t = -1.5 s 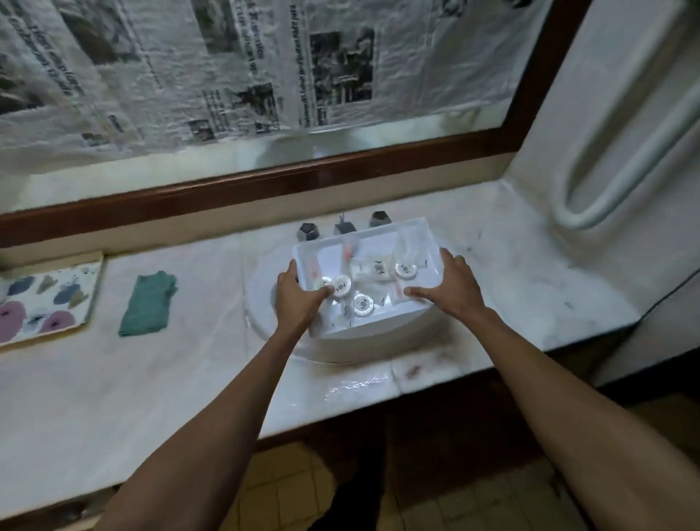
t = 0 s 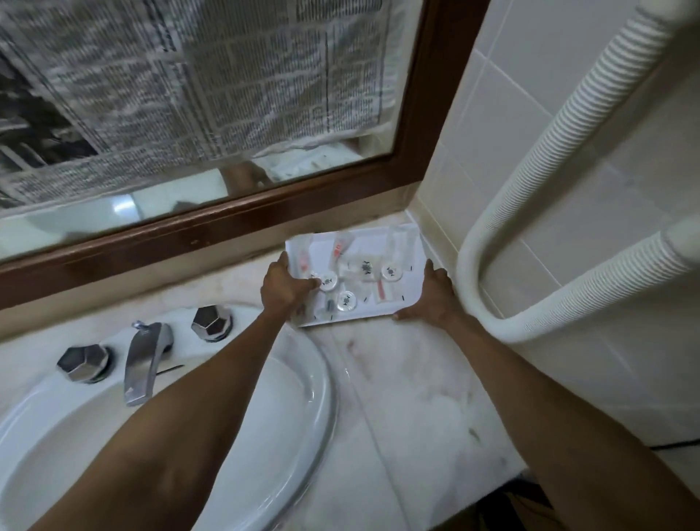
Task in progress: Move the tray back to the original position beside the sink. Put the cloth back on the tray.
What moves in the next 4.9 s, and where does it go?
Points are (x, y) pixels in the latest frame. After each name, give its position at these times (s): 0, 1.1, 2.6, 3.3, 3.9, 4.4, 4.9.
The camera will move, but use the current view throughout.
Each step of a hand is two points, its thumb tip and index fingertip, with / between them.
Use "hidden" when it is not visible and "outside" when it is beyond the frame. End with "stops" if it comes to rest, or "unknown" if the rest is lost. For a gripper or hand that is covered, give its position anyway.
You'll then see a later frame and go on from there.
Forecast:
white plastic tray of toiletries: (357, 275) (366, 256) (166, 401) hidden hidden hidden hidden
left hand: (324, 280)/(293, 261) (337, 264)/(300, 255) outside outside outside outside outside
right hand: (388, 321)/(428, 265) (409, 283)/(415, 247) outside outside outside outside outside

